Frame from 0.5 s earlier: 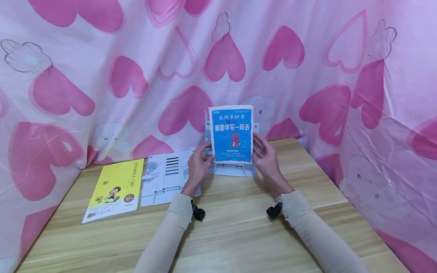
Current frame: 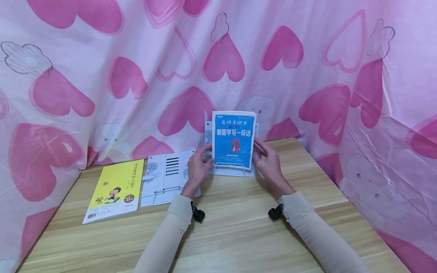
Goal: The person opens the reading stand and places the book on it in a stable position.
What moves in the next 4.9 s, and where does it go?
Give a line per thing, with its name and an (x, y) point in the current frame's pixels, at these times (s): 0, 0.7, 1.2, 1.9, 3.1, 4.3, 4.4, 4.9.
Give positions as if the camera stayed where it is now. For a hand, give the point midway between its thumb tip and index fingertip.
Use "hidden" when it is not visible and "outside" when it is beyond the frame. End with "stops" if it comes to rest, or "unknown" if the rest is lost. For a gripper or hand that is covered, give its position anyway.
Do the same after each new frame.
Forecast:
blue book: (234, 140) (234, 144) (233, 144) (234, 144) (246, 146) stops
pale blue reading stand: (233, 171) (233, 171) (233, 171) (233, 171) (242, 174) stops
left hand: (213, 152) (214, 153) (214, 152) (214, 151) (221, 151) (197, 167) (194, 169) (179, 177)
right hand: (255, 146) (257, 147) (256, 147) (253, 148) (268, 142) (204, 169) (200, 171) (189, 182)

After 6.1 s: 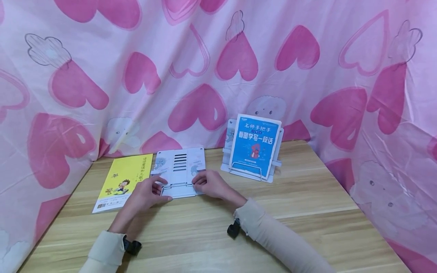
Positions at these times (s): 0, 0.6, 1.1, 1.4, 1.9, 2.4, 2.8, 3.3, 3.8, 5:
left hand: (169, 193) (166, 196) (165, 197) (165, 197) (175, 185) (158, 167) (156, 168) (159, 167) (147, 162) (148, 162)
right hand: (192, 187) (191, 190) (193, 194) (193, 196) (196, 179) (205, 167) (205, 167) (206, 167) (208, 164) (206, 161)

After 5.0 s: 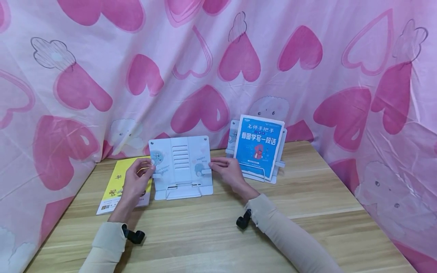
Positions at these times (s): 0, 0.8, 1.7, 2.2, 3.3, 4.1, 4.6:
left hand: (151, 163) (151, 163) (152, 168) (151, 166) (157, 161) (165, 157) (167, 158)
right hand: (209, 162) (210, 161) (208, 168) (205, 172) (193, 184) (190, 185) (187, 188)

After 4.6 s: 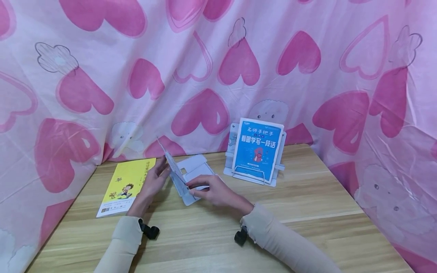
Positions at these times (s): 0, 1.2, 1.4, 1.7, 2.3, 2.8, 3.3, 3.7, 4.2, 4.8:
left hand: (167, 161) (165, 169) (164, 168) (159, 164) (166, 169) (177, 176) (169, 167) (170, 163) (176, 161) (178, 163)
right hand: (187, 191) (199, 188) (198, 191) (198, 190) (191, 195) (190, 196) (187, 192) (173, 207) (164, 211) (162, 202)

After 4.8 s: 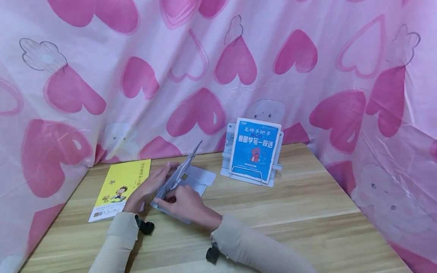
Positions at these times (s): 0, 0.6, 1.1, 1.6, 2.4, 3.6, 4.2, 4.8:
pale blue reading stand: (179, 175) (181, 174) (181, 175) (185, 173) (185, 170) (183, 167) (183, 165) (184, 162)
left hand: (174, 164) (175, 166) (171, 169) (168, 172) (164, 178) (161, 178) (156, 171) (159, 172)
right hand: (158, 206) (162, 204) (169, 206) (183, 196) (193, 191) (193, 185) (199, 180) (205, 174)

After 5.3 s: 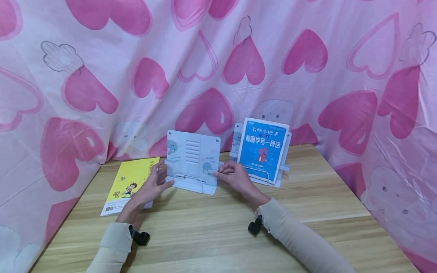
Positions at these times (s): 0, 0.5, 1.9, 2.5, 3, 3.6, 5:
pale blue reading stand: (192, 160) (190, 159) (184, 158) stops
left hand: (168, 171) (169, 174) (164, 178) (167, 177) (162, 178) (129, 177) (111, 184)
right hand: (217, 174) (217, 170) (207, 167) (208, 163) (212, 159) (175, 182) (150, 200)

